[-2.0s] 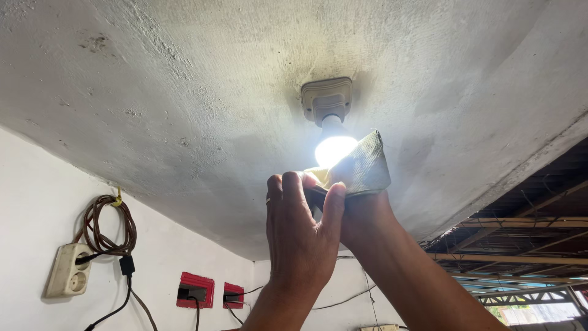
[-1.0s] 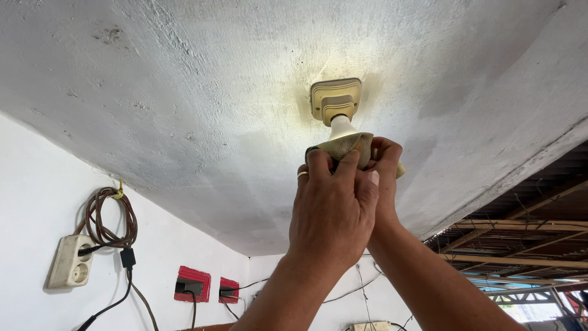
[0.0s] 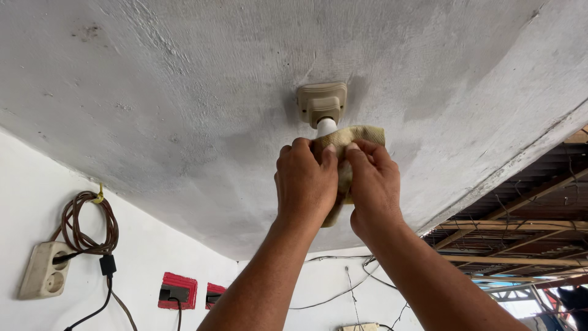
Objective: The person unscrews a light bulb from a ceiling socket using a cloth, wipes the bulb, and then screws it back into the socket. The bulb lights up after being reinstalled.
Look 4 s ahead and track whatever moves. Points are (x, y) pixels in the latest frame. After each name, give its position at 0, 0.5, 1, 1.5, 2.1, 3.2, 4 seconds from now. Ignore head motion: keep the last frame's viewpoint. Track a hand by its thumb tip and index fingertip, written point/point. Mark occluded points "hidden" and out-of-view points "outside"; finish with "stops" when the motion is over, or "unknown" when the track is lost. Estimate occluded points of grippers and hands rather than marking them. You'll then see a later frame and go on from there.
white LED light bulb: (327, 131) (326, 131) (330, 131) (329, 128) (329, 127) (330, 124) (330, 117)
olive-yellow cloth: (345, 152) (340, 159) (340, 168) (340, 160) (345, 158) (348, 144) (339, 132)
left hand: (331, 146)/(315, 150) (335, 150)/(313, 156) (321, 150)/(319, 165) (324, 142)/(320, 156) (321, 145)/(336, 148) (319, 138)/(318, 152) (353, 132)/(316, 141)
right hand: (354, 148)/(350, 144) (352, 155)/(351, 151) (352, 151)/(353, 143) (335, 152)/(351, 135) (358, 173)/(346, 134) (358, 144)/(351, 144) (346, 129)/(379, 125)

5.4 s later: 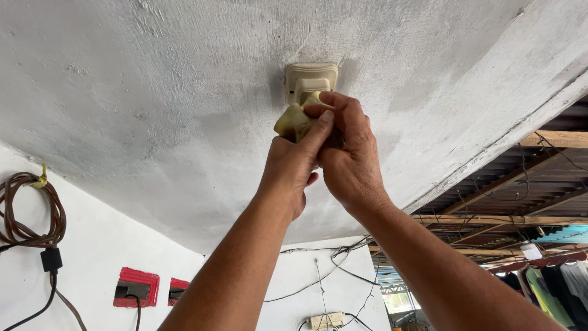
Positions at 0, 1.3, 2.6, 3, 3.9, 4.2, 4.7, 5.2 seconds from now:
white LED light bulb: hidden (310, 113) (310, 120) (311, 182) outside outside outside outside
olive-yellow cloth: (300, 121) (312, 135) (315, 147) (318, 211) outside outside outside outside
left hand: (327, 120)/(325, 137) (296, 129)/(270, 144) (316, 122)/(296, 138) (303, 185)/(298, 196) outside outside outside outside
right hand: (328, 142)/(320, 97) (320, 130)/(346, 131) (337, 117)/(344, 117) (336, 189)/(339, 183) outside outside outside outside

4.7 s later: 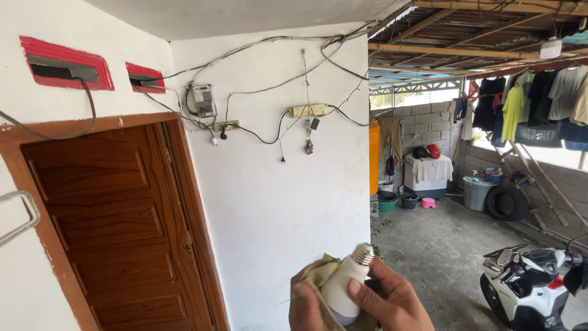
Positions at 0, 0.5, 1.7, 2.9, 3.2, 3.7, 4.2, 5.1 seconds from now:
white LED light bulb: (348, 284) (335, 304) (338, 315) (357, 293) (349, 310) outside outside outside
olive-yellow cloth: (321, 280) (305, 298) (308, 318) (318, 308) (316, 308) (329, 304) (328, 313) (335, 316)
left hand: (299, 282)/(316, 266) (288, 294)/(311, 294) (307, 305)/(334, 297) (306, 285)/(318, 275) (306, 281)/(331, 278) (324, 289)/(327, 288) (319, 292)/(322, 294) (341, 300)/(333, 294)
right hand: (355, 279)/(349, 265) (325, 327)/(338, 283) outside/(355, 289) (344, 310)/(373, 273) (332, 329)/(362, 285) (359, 320)/(345, 330) outside/(355, 311) outside/(363, 320)

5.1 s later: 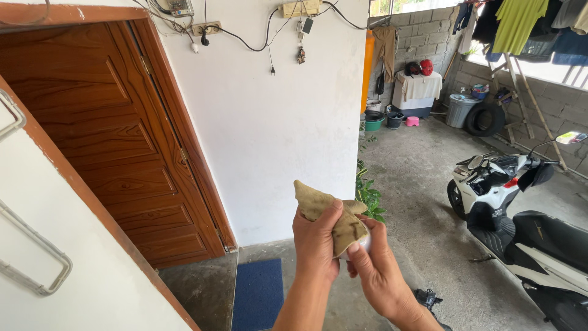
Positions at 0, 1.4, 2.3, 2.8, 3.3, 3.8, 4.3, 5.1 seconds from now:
white LED light bulb: (356, 242) (363, 236) (363, 236) (352, 247) (369, 234) (345, 247) (341, 271) (343, 264)
olive-yellow cloth: (331, 217) (334, 218) (308, 231) (320, 232) (318, 245) (312, 243) (345, 248) (334, 234)
left hand: (337, 203)/(329, 200) (332, 197)/(336, 198) (265, 226)/(299, 204) (297, 215)/(336, 218) (290, 223)/(324, 212) (289, 224)/(324, 229) (315, 204)/(308, 195) (308, 216)/(321, 224)
right hand: (353, 241)/(355, 222) (361, 236)/(356, 232) (382, 240)/(372, 235) (379, 249)/(336, 248) (396, 235)/(355, 223) (342, 272)/(357, 230) (349, 262)/(350, 245) (359, 251)/(331, 263)

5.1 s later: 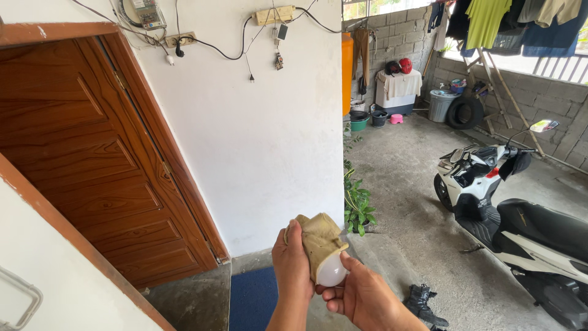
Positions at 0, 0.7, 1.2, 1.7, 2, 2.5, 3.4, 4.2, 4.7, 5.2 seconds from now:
white LED light bulb: (330, 268) (338, 262) (328, 268) (329, 262) (337, 259) (334, 251) (335, 249) (342, 250) (342, 248) (334, 245)
olive-yellow cloth: (320, 239) (313, 236) (309, 242) (307, 239) (317, 237) (310, 232) (307, 233) (312, 235) (311, 236) (307, 234)
left hand: (292, 222)/(306, 229) (333, 236)/(306, 231) (308, 230)/(305, 233) (292, 224)/(305, 225) (311, 230)/(311, 226) (311, 236)/(313, 225) (305, 238)/(306, 225) (314, 242)/(312, 234) (313, 243)/(311, 232) (305, 242)/(297, 224)
right hand: (345, 254)/(319, 269) (327, 279)/(340, 247) (325, 275)/(328, 250) (322, 271)/(339, 250) (344, 252)/(339, 258) (330, 265)/(349, 240) (336, 260)/(343, 245) (359, 245)/(343, 252) (364, 243)/(343, 248) (354, 249)/(340, 256)

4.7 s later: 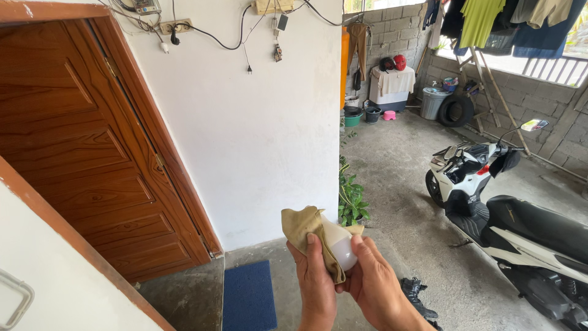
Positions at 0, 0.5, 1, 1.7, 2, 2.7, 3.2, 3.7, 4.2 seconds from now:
white LED light bulb: (337, 243) (330, 240) (327, 243) (336, 260) (333, 256) (342, 257) (337, 260) (336, 252) (334, 269)
olive-yellow cloth: (307, 231) (302, 229) (302, 234) (316, 236) (310, 233) (316, 242) (308, 253) (297, 257) (311, 245)
left hand: (309, 238)/(306, 226) (300, 237)/(293, 219) (296, 240)/(308, 224) (308, 240)/(314, 227) (294, 236)/(312, 226) (292, 234)/(306, 221) (312, 256)/(319, 249) (284, 250)/(310, 235) (315, 239)/(317, 232)
right hand: (359, 238)/(338, 243) (350, 244)/(335, 251) (344, 244)/(336, 244) (330, 265)/(343, 253) (330, 265)/(347, 250) (353, 250)/(345, 251) (336, 279)/(347, 238) (349, 252)/(353, 244) (331, 278)/(337, 255)

